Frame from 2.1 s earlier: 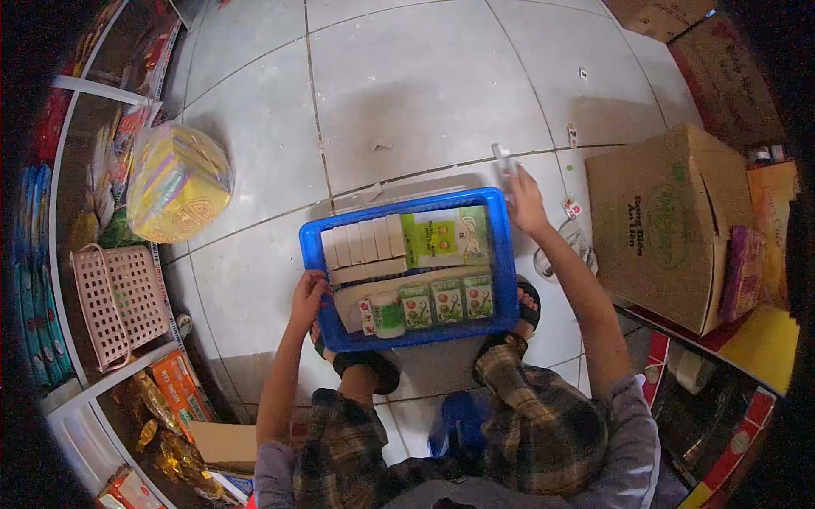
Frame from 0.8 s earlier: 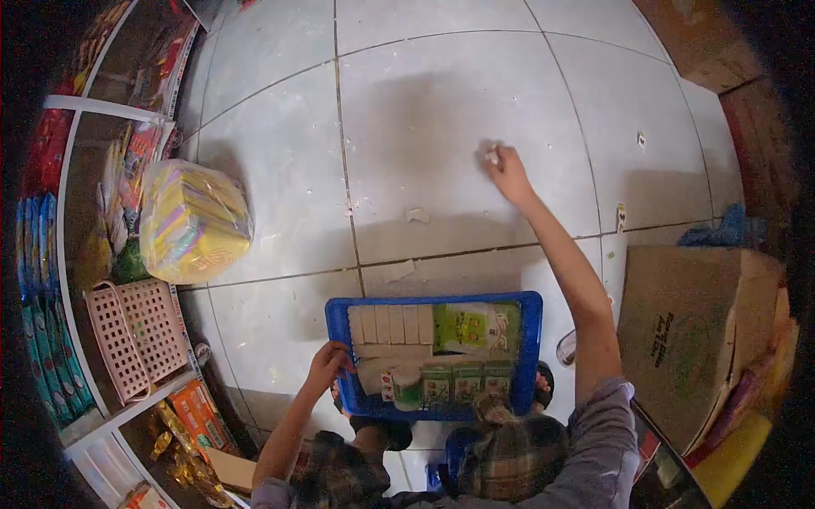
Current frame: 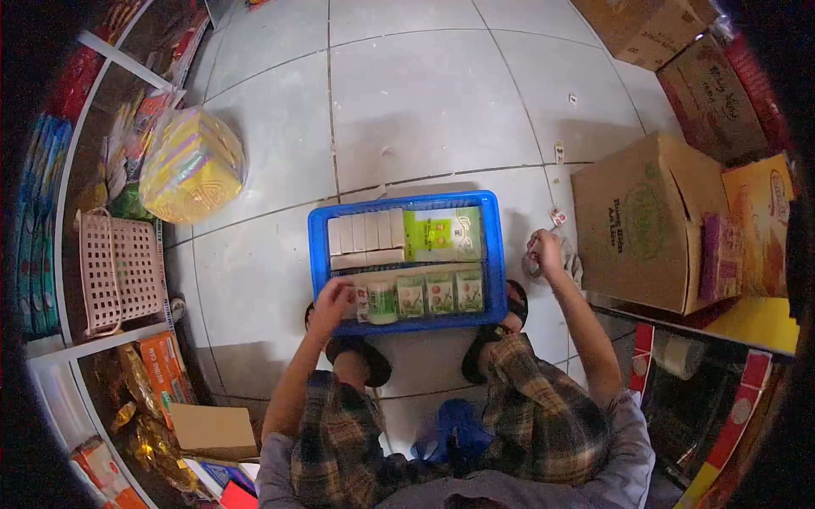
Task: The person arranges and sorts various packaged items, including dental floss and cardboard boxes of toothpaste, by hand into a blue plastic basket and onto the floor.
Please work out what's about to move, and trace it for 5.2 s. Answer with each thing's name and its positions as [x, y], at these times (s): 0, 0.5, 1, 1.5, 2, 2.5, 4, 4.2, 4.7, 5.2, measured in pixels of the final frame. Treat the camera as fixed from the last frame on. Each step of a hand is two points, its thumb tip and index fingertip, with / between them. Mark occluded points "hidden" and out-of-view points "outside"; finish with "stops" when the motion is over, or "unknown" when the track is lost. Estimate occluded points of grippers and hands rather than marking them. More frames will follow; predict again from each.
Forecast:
left hand: [347, 288]/[350, 285] [356, 312]/[358, 308] [364, 309]/[366, 303] [399, 303]/[401, 296] [518, 253]/[506, 255] [542, 233]/[533, 242] [540, 239]/[536, 250] [535, 242]/[537, 251] [530, 238]/[527, 244] [530, 236]/[525, 249]
right hand: [540, 229]/[533, 240] [518, 242]/[516, 250] [521, 225]/[515, 234] [525, 235]/[527, 240] [532, 237]/[527, 242] [541, 241]/[529, 246] [542, 248]/[539, 245] [538, 247]/[535, 246] [535, 240]/[527, 247] [533, 241]/[525, 251]

